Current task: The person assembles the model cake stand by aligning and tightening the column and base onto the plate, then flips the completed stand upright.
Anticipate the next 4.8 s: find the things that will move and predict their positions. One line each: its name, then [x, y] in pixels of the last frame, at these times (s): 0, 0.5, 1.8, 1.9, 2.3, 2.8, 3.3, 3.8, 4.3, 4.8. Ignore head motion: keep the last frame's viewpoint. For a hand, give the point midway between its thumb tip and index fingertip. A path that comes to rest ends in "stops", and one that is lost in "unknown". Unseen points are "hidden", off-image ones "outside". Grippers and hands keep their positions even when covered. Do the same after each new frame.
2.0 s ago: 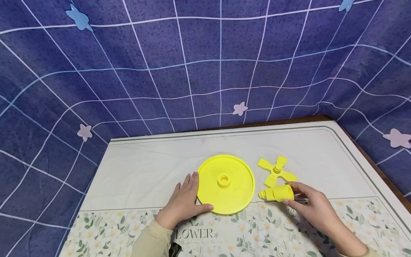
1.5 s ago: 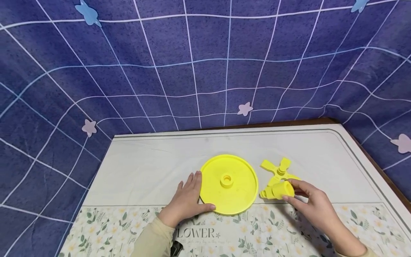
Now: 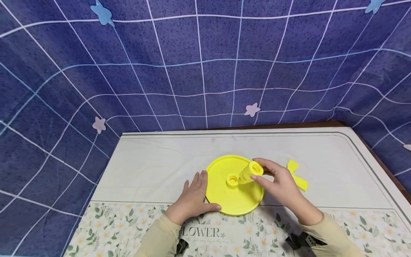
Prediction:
yellow threaded column: [250, 173] [239, 173] [232, 176] stops
right hand: [248, 168] [239, 167] [228, 168] [229, 167] [228, 168] [227, 170] [228, 171] [229, 171] [229, 166] [229, 167]

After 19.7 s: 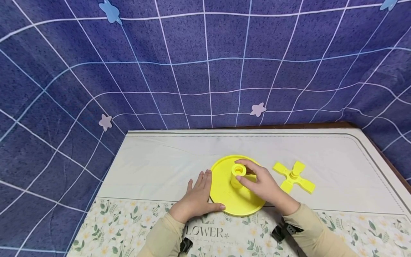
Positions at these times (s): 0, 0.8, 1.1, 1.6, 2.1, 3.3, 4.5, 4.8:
right hand: [231, 170] [232, 171] [232, 171] [231, 169] [231, 170] [232, 172] [247, 169] [280, 169]

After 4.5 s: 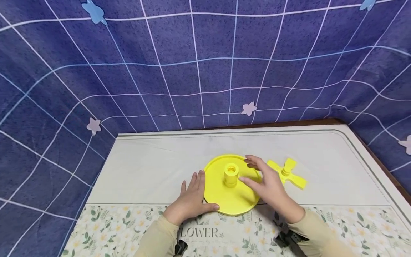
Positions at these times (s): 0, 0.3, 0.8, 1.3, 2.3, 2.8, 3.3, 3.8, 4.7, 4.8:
yellow cross-shaped base: [285, 173] [285, 173] [285, 173] [285, 173] [270, 164] [244, 165] [230, 160] [230, 163] [229, 167] [229, 168]
right hand: [239, 168] [271, 167] [293, 181] [297, 183] [272, 155] [239, 158] [221, 169] [216, 180] [223, 171] [228, 168]

